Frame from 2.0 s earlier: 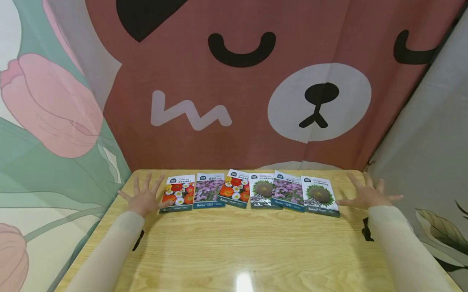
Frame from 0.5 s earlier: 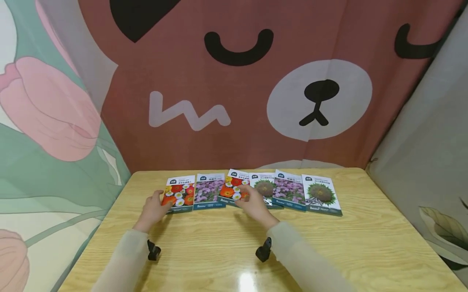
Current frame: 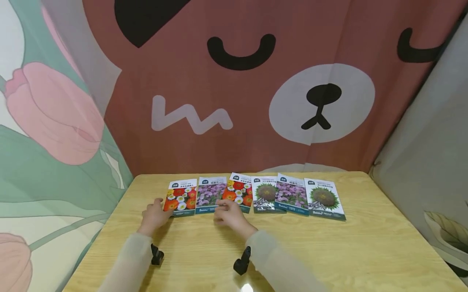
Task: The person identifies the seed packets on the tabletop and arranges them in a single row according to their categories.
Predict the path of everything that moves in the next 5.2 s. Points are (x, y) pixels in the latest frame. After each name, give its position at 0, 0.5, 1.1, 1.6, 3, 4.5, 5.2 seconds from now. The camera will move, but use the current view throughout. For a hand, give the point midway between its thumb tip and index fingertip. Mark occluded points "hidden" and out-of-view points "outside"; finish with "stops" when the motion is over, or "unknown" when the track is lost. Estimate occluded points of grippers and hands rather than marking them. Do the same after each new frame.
red poppy seed packet: (181, 197) (181, 197) (181, 198) (179, 199) (182, 213) (182, 231) (182, 236)
left hand: (168, 205) (167, 207) (168, 204) (163, 206) (166, 210) (167, 222) (167, 229)
right hand: (217, 207) (201, 207) (192, 210) (194, 210) (201, 223) (198, 245) (198, 246)

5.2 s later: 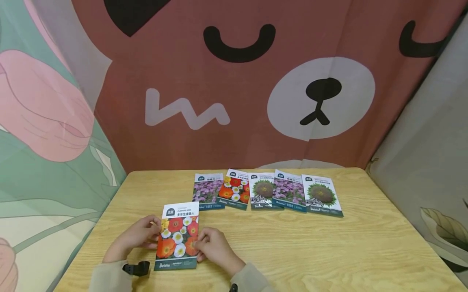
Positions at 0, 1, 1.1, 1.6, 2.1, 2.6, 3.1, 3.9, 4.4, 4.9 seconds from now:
left hand: (162, 228) (164, 230) (164, 231) (164, 232) (165, 233) (164, 232) (163, 231) (192, 203) (214, 192) (224, 191)
right hand: (195, 245) (195, 250) (195, 251) (195, 251) (195, 253) (195, 251) (198, 244) (228, 206) (239, 197) (243, 199)

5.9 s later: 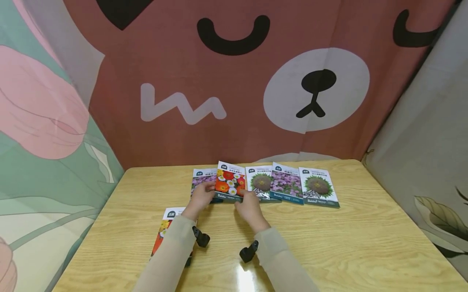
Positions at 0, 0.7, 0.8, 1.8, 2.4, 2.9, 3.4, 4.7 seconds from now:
red poppy seed packet: (230, 182) (225, 184) (225, 184) (224, 204) (223, 214) (220, 221) (218, 229) (217, 236)
left hand: (216, 189) (213, 196) (212, 196) (207, 209) (206, 210) (205, 215) (203, 225) (200, 231)
right hand: (239, 197) (241, 196) (241, 196) (243, 206) (241, 214) (238, 225) (237, 230) (236, 234)

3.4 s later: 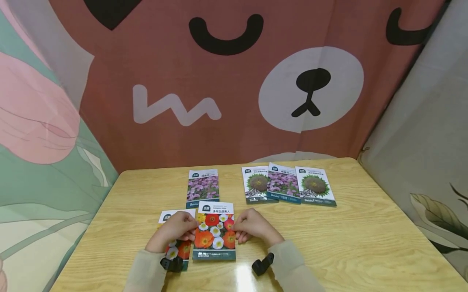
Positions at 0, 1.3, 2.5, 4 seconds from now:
left hand: (199, 228) (196, 233) (197, 235) (194, 212)
right hand: (234, 232) (233, 236) (235, 235) (236, 215)

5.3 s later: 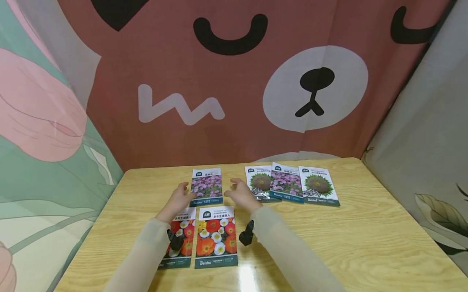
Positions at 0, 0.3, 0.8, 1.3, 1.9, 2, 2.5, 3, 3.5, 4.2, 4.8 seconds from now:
purple flower seed packet: (206, 187) (206, 186) (207, 185) (208, 186) (210, 186) (210, 185) (216, 185) (223, 190) (232, 193) (247, 202) (258, 217)
left hand: (192, 188) (195, 188) (196, 189) (194, 187) (194, 187) (195, 187) (200, 187) (207, 191) (216, 194) (230, 202) (240, 216)
right hand: (229, 187) (227, 187) (224, 188) (227, 190) (228, 192) (229, 192) (234, 192) (243, 192) (252, 194) (267, 201) (278, 214)

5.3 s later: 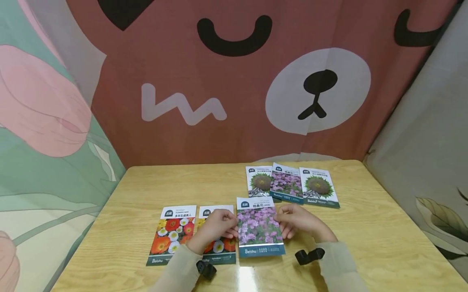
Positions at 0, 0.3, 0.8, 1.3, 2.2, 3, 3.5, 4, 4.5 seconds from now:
left hand: (241, 223) (242, 227) (241, 229) (240, 230) (238, 232) (238, 232) (242, 227) (249, 202) (263, 190)
right hand: (278, 221) (278, 226) (276, 228) (274, 229) (274, 230) (274, 230) (275, 226) (286, 202) (305, 192)

